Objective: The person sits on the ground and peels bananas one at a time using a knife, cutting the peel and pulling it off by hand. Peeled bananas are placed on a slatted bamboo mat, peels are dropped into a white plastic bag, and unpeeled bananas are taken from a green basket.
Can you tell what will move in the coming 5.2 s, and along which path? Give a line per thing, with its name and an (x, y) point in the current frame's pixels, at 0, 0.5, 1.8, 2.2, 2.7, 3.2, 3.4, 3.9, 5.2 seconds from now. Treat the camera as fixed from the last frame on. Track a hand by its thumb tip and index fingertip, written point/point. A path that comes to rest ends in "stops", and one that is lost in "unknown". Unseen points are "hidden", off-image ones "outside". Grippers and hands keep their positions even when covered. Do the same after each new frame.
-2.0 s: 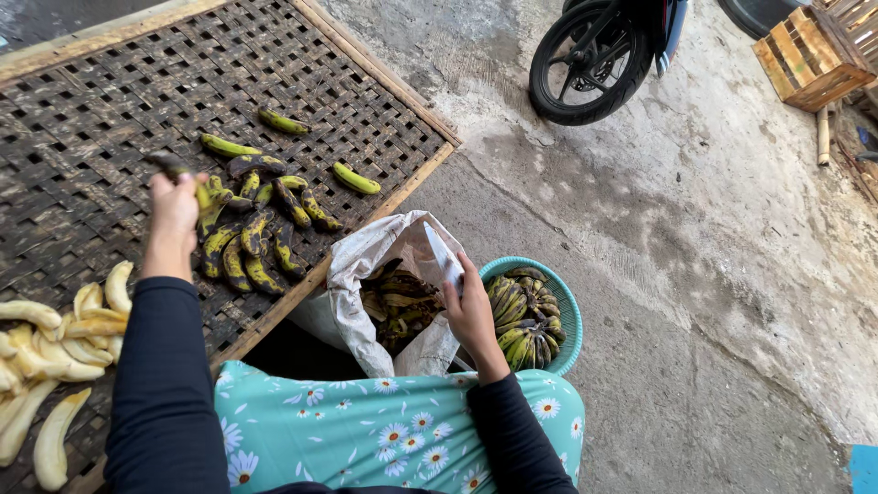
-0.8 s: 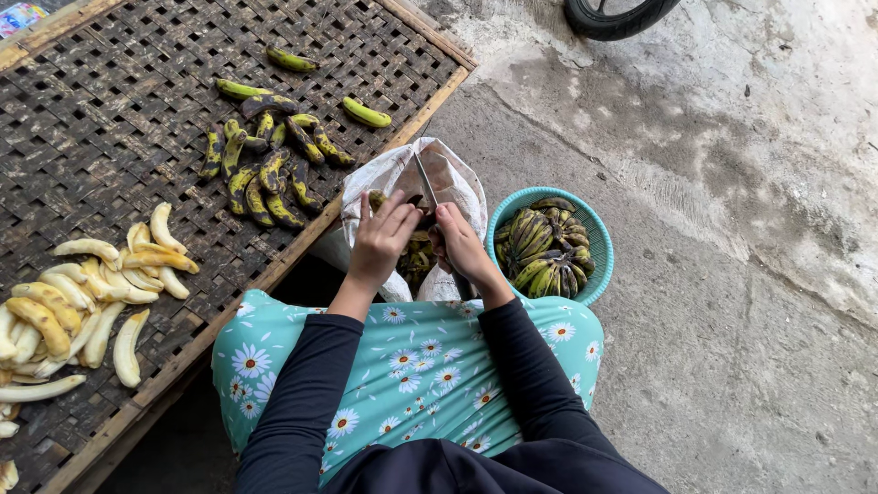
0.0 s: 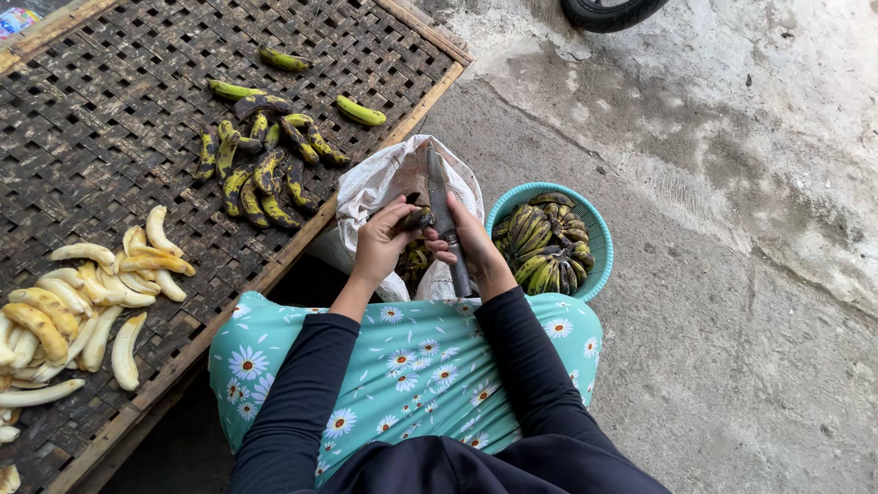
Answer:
kitchen knife with dark handle: (443, 214) (437, 198) (465, 191) (433, 211) (413, 213) (454, 202) (467, 205) (445, 205) (362, 255)
small dark-spotted banana: (410, 218) (373, 208) (404, 214) (379, 210) (384, 213) (407, 229) (405, 214) (410, 224) (349, 216)
left hand: (413, 231)/(415, 206) (351, 194)/(364, 182) (393, 215)/(411, 207) (384, 209)/(386, 193) (405, 221)/(393, 198) (406, 240)/(414, 220) (391, 223)/(395, 207) (389, 206)/(404, 209) (309, 200)/(332, 193)
right hand: (451, 194)/(429, 223) (440, 200)/(433, 218) (456, 198)/(459, 203) (418, 218)/(418, 212) (416, 227)/(420, 217) (445, 201)/(449, 196) (453, 195)/(454, 195) (425, 212)/(423, 213) (377, 272)/(362, 232)

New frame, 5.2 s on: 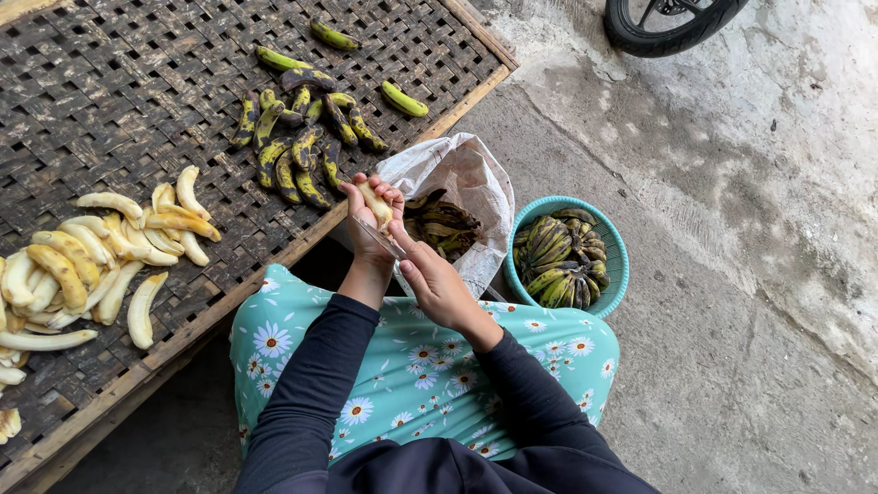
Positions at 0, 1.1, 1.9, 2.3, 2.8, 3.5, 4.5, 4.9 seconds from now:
kitchen knife with dark handle: (390, 246) (393, 238) (402, 237) hidden hidden (460, 187) (484, 197) (472, 188)
small dark-spotted banana: (375, 204) (357, 199) (384, 208) (394, 214) (404, 220) (424, 204) (350, 175) (211, 180)
left hand: (338, 183)/(361, 179) (305, 170)/(329, 166) (351, 167)/(370, 177) (369, 173)/(384, 187) (373, 180)/(411, 176) (422, 201)/(431, 181) (349, 162)/(346, 145) (213, 169)/(205, 145)
right hand: (403, 265)/(393, 223) (406, 256)/(392, 224) (409, 249)/(400, 215) (413, 243)/(408, 209) (416, 236)/(413, 198) (463, 211)/(469, 177) (474, 207)/(479, 210) (454, 208)/(459, 199)

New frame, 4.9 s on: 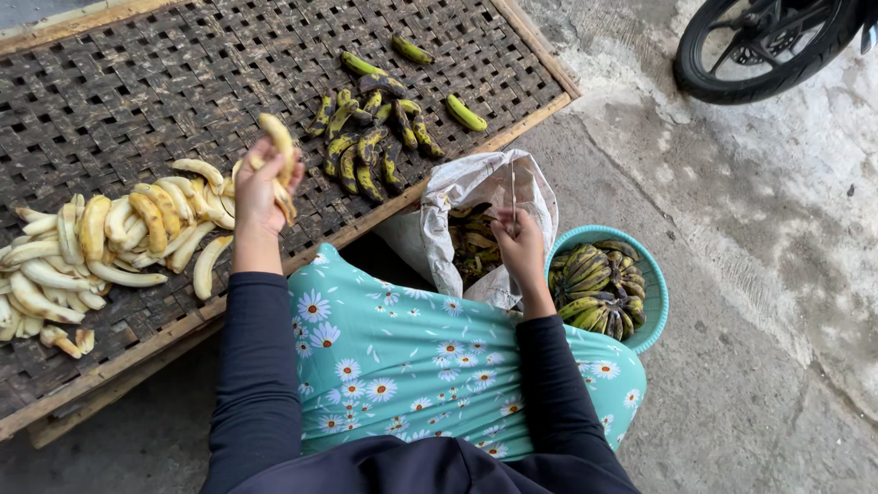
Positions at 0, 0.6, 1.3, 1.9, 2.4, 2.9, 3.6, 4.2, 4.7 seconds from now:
kitchen knife with dark handle: (514, 206) (520, 217) (497, 226) (513, 231) (523, 230) (490, 219) (496, 222) (501, 225) (472, 215)
small dark-spotted banana: (281, 159) (478, 214) (262, 146) (201, 211) stops
small dark-spotted banana: (340, 118) (340, 118) (340, 118) (340, 118) (348, 123) (419, 150) (484, 219) (476, 228) (472, 211)
left hand: (283, 152)/(281, 130) (476, 216)/(487, 200) (257, 133)/(248, 123) (327, 131)/(321, 95) (339, 133)/(348, 117) (422, 141)/(424, 144) (474, 227)/(482, 211) (470, 228)/(471, 216) (480, 233)/(472, 204)
right hand: (494, 222)/(501, 215) (497, 219)/(497, 212) (503, 250)/(509, 222) (509, 244)/(519, 233) (519, 252)/(525, 221) (488, 237)/(509, 197) (485, 239)/(487, 233) (506, 222)/(515, 204) (476, 238)/(494, 197)

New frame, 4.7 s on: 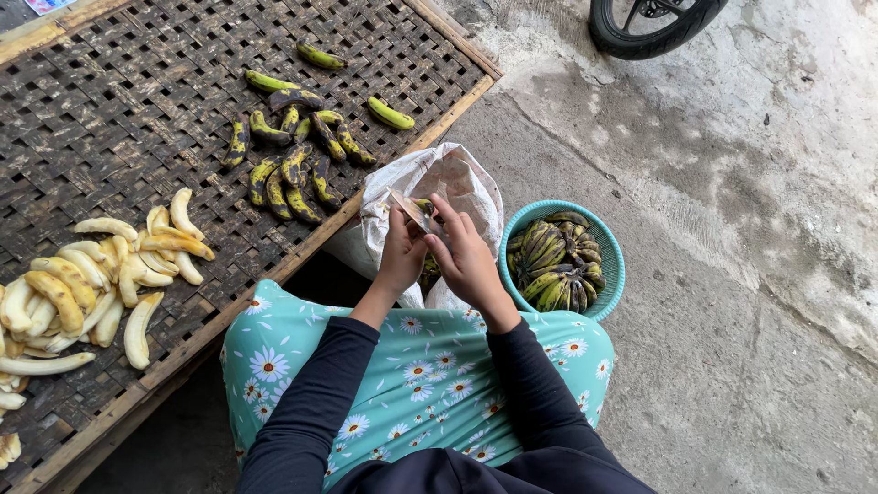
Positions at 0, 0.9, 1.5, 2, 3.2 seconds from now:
kitchen knife with dark handle: (418, 217) (482, 225) (468, 221) (459, 223) (470, 221)
small dark-spotted banana: (418, 213) (422, 216) (402, 203) (403, 210) (389, 197)
left hand: (433, 231)/(419, 204) (417, 220)/(409, 208) (403, 210)/(386, 185) (408, 214)/(397, 193) (364, 198)/(380, 178)
right hand: (428, 239)/(437, 195) (492, 206)/(473, 222) (456, 217)/(451, 207) (436, 226)/(436, 214) (459, 218)/(453, 210)

